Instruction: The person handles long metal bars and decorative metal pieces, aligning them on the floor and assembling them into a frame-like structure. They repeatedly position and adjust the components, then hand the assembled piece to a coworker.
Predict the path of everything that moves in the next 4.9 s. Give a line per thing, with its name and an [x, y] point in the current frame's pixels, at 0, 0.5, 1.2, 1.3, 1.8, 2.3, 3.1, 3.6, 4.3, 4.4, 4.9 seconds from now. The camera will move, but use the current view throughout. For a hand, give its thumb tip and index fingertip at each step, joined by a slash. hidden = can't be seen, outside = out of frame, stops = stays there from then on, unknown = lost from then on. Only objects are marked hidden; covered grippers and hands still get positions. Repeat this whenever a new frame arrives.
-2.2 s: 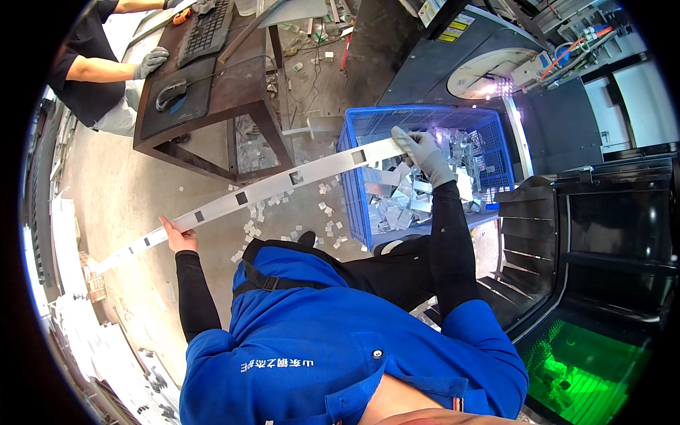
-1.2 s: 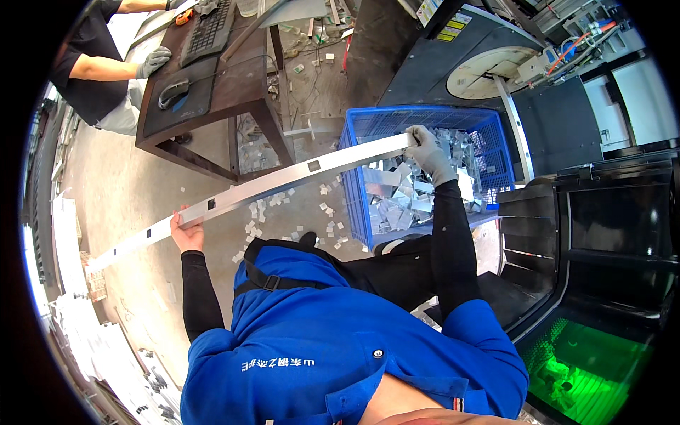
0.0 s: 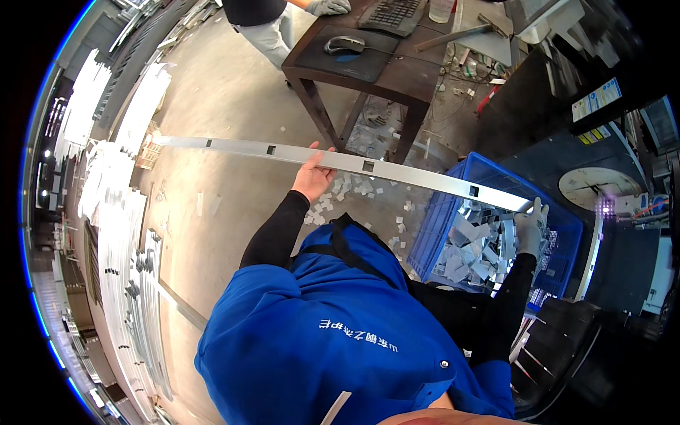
long silver metal bar with square holes: [324, 159] [322, 161] [343, 162] [343, 163] [340, 164] [340, 165] [336, 164] [335, 165] [335, 175] [335, 174] [354, 178]
left hand: [319, 153]/[318, 143] [314, 154]/[313, 144] [306, 153]/[306, 145] [306, 153]/[307, 145] [293, 150]/[304, 147] [290, 146]/[297, 152] [290, 149]/[296, 153] [291, 148]/[297, 153] [284, 150]/[293, 155] stops
right hand: [528, 210]/[539, 199] [520, 208]/[532, 195] [524, 201]/[529, 196] [524, 202]/[530, 196] [508, 209]/[521, 201] [520, 196]/[529, 195] [520, 197]/[528, 197] [521, 199]/[527, 197] [511, 210]/[513, 198] stops

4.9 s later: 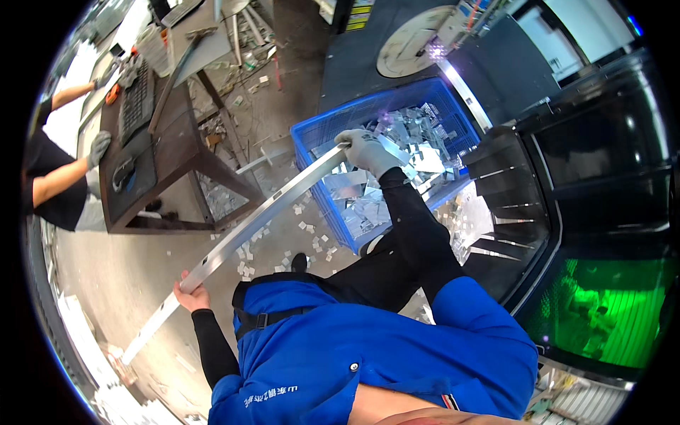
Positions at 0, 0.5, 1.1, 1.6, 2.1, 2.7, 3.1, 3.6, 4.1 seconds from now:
long silver metal bar with square holes: [219, 255] [217, 254] [215, 255] [204, 254] [203, 252] [200, 258] [200, 261] [195, 265] [195, 265]
left hand: [174, 282]/[180, 275] [173, 280]/[179, 272] [173, 281]/[179, 272] [171, 280]/[171, 270] [172, 279]/[174, 269] [186, 270]/[184, 260] [196, 262]/[193, 251] stops
right hand: [345, 147]/[337, 141] [349, 148]/[339, 142] [347, 145]/[339, 141] [355, 142]/[347, 126] [350, 140]/[347, 123] [356, 131]/[355, 119] [350, 148]/[348, 126] stops

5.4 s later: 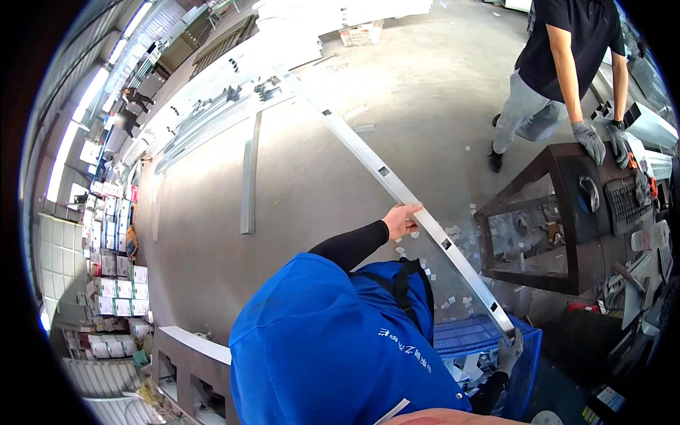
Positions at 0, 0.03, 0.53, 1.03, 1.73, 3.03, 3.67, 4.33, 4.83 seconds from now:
long silver metal bar with square holes: [391, 182] [394, 181] [420, 199] [435, 209] [302, 154] [313, 159] [323, 156] [330, 144] [330, 143]
short square metal tube: [363, 127] [363, 127] [363, 127] [363, 127] [363, 127] [363, 127] [359, 150] [350, 152] [351, 154]
left hand: [420, 207]/[422, 206] [422, 207]/[423, 207] [436, 226]/[441, 224] [439, 231]/[445, 232] [298, 143]/[302, 149] [296, 152]/[297, 156] [304, 151]/[303, 157] [338, 146]/[340, 143] [338, 145]/[342, 142]
right hand: [501, 343]/[518, 329] [502, 343]/[518, 330] [474, 378]/[495, 376] [426, 392]/[444, 401] [370, 251]/[381, 244] [369, 133]/[370, 131] [355, 147]/[361, 148] [346, 149]/[351, 153] [347, 150]/[350, 154]

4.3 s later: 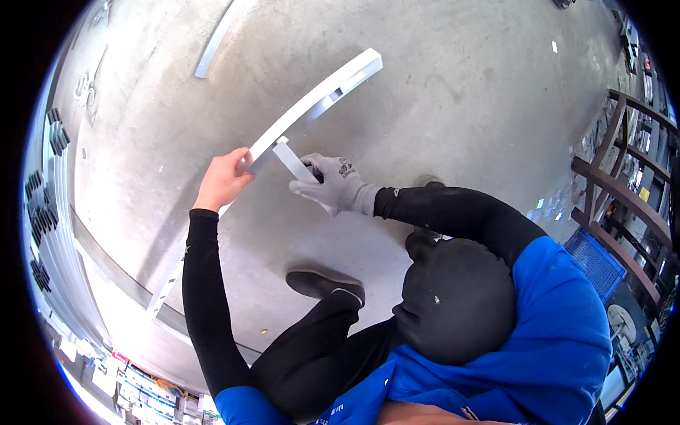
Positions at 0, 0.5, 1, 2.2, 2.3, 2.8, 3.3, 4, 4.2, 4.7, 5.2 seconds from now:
long silver metal bar with square holes: [228, 197] [223, 193] [222, 192] [218, 219] [217, 217] [219, 216] [217, 215] [224, 216] [221, 217] [220, 216] [226, 206]
short square metal tube: [301, 170] [309, 175] [312, 175] [334, 150] [332, 141] [333, 143] [325, 146] [321, 157] [319, 159] [312, 160] [303, 149]
left hand: [248, 177]/[246, 162] [250, 178]/[247, 155] [250, 176]/[248, 150] [290, 153]/[292, 130] [290, 151]/[291, 127] [290, 154]/[290, 127] [287, 150]/[285, 121] [279, 168]/[277, 140] [275, 173]/[272, 144] [270, 174]/[268, 143] [277, 162]/[273, 140]
right hand: [295, 186]/[305, 170] [300, 183]/[307, 177] [299, 180]/[312, 175] [325, 151]/[321, 142] [326, 149]/[322, 138] [327, 150]/[323, 141] [316, 151]/[313, 141] [314, 165]/[315, 148] [311, 168]/[312, 150] [306, 169]/[307, 158] [309, 163]/[309, 158]

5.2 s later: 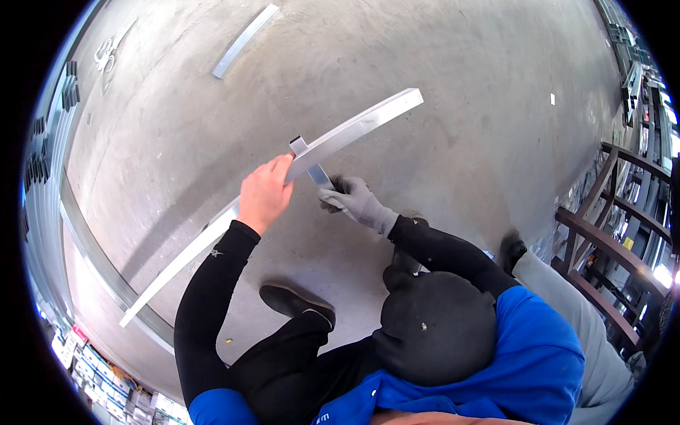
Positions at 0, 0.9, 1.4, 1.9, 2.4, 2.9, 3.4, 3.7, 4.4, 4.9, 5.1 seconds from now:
long silver metal bar with square holes: [232, 216] [225, 234] [225, 234] [225, 234] [225, 234] [225, 234] [225, 234] [225, 234] [246, 222] stops
silver spear finial with scrolls: [107, 54] [107, 54] [107, 54] [107, 54] [109, 62] [114, 108] [206, 152] [212, 154] [278, 128] [281, 135] [283, 135]
left hand: [291, 181]/[292, 159] [186, 125]/[176, 119] [127, 102]/[112, 94] [112, 113]/[107, 93] [114, 104]/[116, 86] [93, 176]/[91, 167] [189, 188]/[173, 168] [194, 174]/[197, 159] [250, 136]/[263, 124] [254, 143]/[269, 133] [252, 141]/[267, 132]
right hand: [322, 189]/[320, 184] [263, 62]/[263, 40] [250, 67]/[259, 35] [245, 67]/[255, 39] [248, 68]/[257, 39] [247, 61]/[258, 36] [319, 143]/[328, 138] [320, 211]/[338, 192] [323, 203]/[319, 194] [322, 208]/[318, 201] [323, 207]/[319, 203]

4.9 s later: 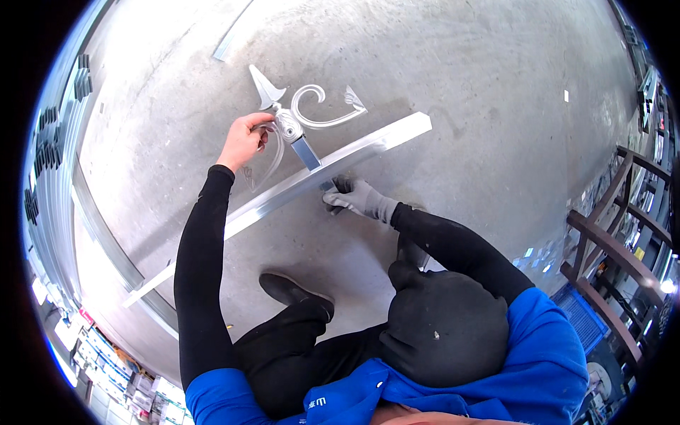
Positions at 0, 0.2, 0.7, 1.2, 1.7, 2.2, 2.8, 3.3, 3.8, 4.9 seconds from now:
long silver metal bar with square holes: [253, 211] [251, 213] [256, 211] [254, 206] [254, 206] [254, 206] [254, 206] [254, 206] [254, 206] [294, 177]
short square metal tube: [318, 172] [318, 170] [323, 174] [325, 173] [323, 173] [327, 171] [333, 174] [350, 164] [342, 168] [417, 126]
silver spear finial with scrolls: [286, 123] [287, 124] [306, 137] [308, 137] [309, 136] [309, 137] [313, 137] [328, 124] [322, 131] [405, 90]
left hand: [260, 131]/[275, 122] [258, 129]/[273, 120] [283, 144]/[290, 128] [302, 189]/[300, 127] [299, 186]/[303, 125] [306, 179]/[309, 127] [311, 184]/[311, 131] [331, 181]/[329, 128] [324, 182]/[318, 127] [259, 199]/[265, 180]
right hand: [325, 197]/[323, 191] [326, 196]/[323, 192] [325, 192]/[326, 192] [325, 190]/[324, 186] [324, 189]/[323, 186] [327, 187]/[325, 182] [329, 188]/[334, 189] [354, 176]/[348, 170] [346, 180]/[342, 176] [413, 145]/[424, 147]

